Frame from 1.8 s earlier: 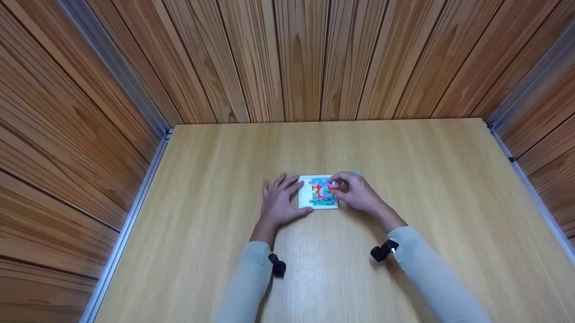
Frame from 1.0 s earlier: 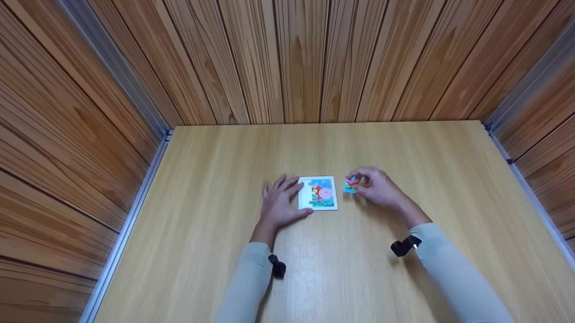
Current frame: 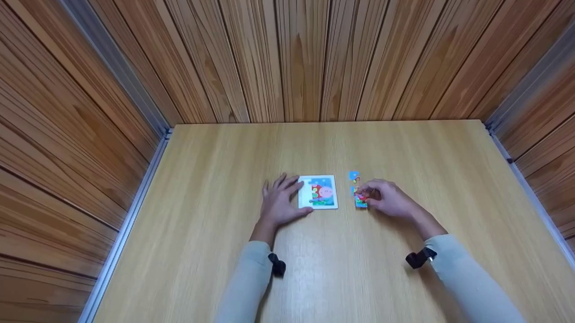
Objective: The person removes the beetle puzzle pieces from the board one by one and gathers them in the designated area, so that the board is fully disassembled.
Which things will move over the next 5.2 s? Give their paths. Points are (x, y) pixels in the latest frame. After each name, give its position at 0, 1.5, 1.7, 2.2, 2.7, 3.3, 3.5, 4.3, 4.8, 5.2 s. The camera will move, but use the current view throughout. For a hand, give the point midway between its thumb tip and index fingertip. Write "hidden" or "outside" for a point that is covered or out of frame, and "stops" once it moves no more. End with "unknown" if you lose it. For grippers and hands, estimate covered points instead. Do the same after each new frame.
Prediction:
right hand: (366, 200) (366, 205) (367, 203) (365, 198) (355, 193) (343, 186) (338, 183) (321, 182) (315, 182) (315, 185)

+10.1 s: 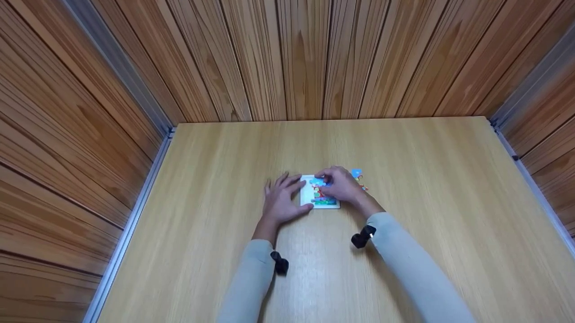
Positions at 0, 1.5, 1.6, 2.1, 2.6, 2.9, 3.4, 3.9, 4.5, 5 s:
blue edge puzzle piece: (320, 181) (337, 172) (339, 171) (354, 168) (367, 167) (373, 170) stops
right hand: (322, 184) (341, 174) (343, 173) (358, 170) (371, 170) (376, 172) stops

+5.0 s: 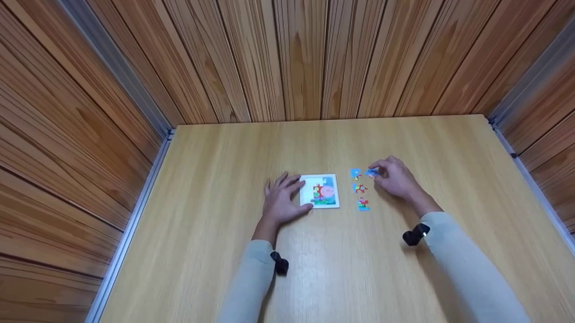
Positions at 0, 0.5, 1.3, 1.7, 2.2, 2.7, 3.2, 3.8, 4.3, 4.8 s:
right hand: (377, 174) (365, 180) (341, 182) (329, 185) (321, 187) (318, 190) stops

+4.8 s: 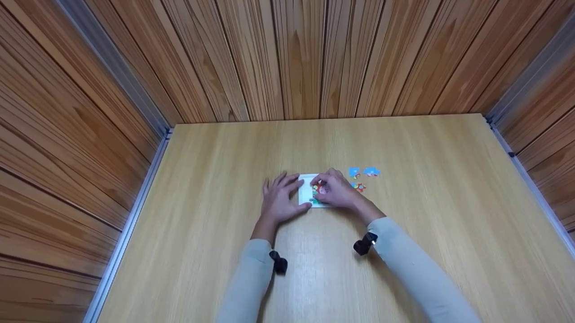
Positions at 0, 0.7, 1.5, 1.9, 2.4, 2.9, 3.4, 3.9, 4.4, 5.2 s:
red, yellow and green puzzle piece: (317, 188) (317, 188) (320, 187) (321, 186) (323, 185) (333, 181) (347, 177) (356, 178) (367, 181) (378, 187)
right hand: (318, 193) (320, 194) (322, 191) (322, 190) (325, 187) (334, 183) (346, 178) (358, 176) (370, 180) (380, 186)

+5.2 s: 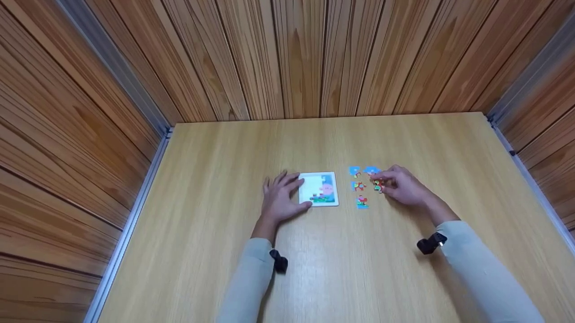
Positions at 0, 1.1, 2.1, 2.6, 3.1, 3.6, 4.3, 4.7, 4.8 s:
white square puzzle board: (319, 189) (319, 189) (319, 189) (318, 188) (318, 187) (318, 185) (313, 181) stops
right hand: (380, 185) (381, 184) (380, 182) (373, 182) (359, 181) (339, 183) (321, 185) (317, 188) (317, 188)

